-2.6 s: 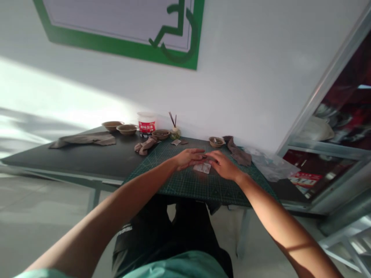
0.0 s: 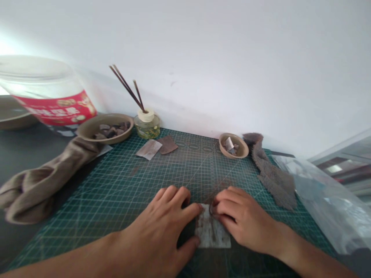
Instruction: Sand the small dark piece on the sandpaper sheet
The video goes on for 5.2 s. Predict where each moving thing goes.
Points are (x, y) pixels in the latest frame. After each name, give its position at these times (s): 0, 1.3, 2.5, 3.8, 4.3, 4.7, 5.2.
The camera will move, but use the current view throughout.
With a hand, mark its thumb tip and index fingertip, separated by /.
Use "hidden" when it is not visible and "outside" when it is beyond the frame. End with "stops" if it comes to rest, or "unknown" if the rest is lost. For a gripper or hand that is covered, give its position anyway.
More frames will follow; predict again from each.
small dark piece: (212, 210) (220, 219) (220, 217) (209, 228) (218, 219) (207, 226) (211, 239)
left hand: (194, 240)/(202, 215) (194, 240)/(199, 221) stops
right hand: (218, 223)/(219, 232) (221, 227)/(221, 235) (221, 224)/(222, 234) (222, 221)/(221, 233) (220, 223)/(222, 234) (222, 222)/(222, 233) (220, 230)/(222, 240)

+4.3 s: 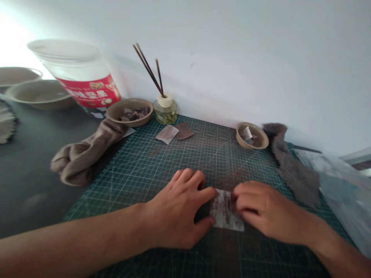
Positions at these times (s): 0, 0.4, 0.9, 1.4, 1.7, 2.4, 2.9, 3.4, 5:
small dark piece: (231, 202) (220, 207) (224, 219) (230, 192) (245, 173) (226, 196) (218, 201) (220, 221) (225, 192)
right hand: (233, 207)/(235, 216) (235, 206)/(235, 215) (233, 212)/(234, 221) (234, 201)/(234, 209) (249, 184)/(246, 184) (229, 208)/(229, 215) (230, 210)/(230, 218) (231, 213)/(228, 220) (233, 203)/(229, 211)

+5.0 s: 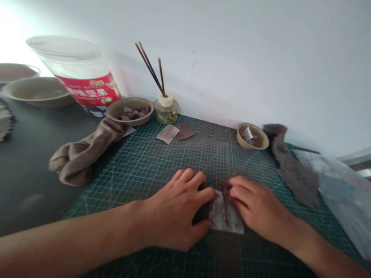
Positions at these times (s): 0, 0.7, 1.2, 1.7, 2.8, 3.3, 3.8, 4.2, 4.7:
worn gray sandpaper sheet: (226, 213) (220, 223) (220, 223) (220, 223) (229, 224) (224, 216) (221, 209) (218, 193) (223, 210)
left hand: (208, 224)/(210, 204) (206, 223)/(217, 212) unknown
right hand: (235, 204)/(231, 213) (227, 218)/(228, 224) unknown

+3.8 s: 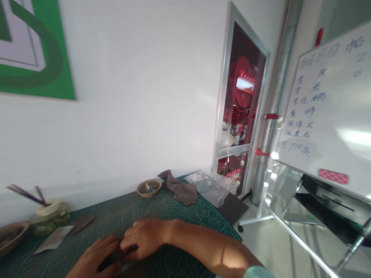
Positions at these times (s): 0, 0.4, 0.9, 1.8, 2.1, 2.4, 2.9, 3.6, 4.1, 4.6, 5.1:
worn gray sandpaper sheet: (126, 264) (127, 255) (126, 262) outside outside outside outside outside outside outside outside
left hand: (119, 261)/(124, 249) (121, 253)/(129, 242) (128, 260)/(125, 250) outside outside outside outside outside outside outside outside
right hand: (121, 264)/(128, 256) (123, 257)/(128, 250) (123, 271)/(121, 257) (129, 277)/(131, 268) outside outside outside outside outside outside/(125, 275) outside

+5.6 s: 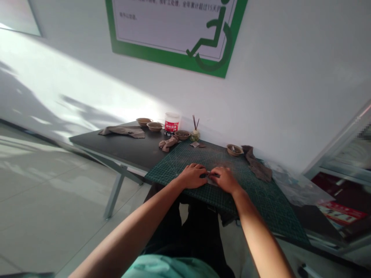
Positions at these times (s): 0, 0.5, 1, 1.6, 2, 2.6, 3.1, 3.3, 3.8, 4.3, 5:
right hand: (210, 178)/(211, 176) (211, 174)/(213, 173) (213, 181)/(214, 181) (213, 176)/(214, 176) (211, 176)/(213, 175) (211, 181)/(213, 180) (210, 177)/(211, 177) (214, 185)/(215, 186) (213, 183)/(212, 183) (211, 177)/(213, 177) (210, 177)/(211, 177)

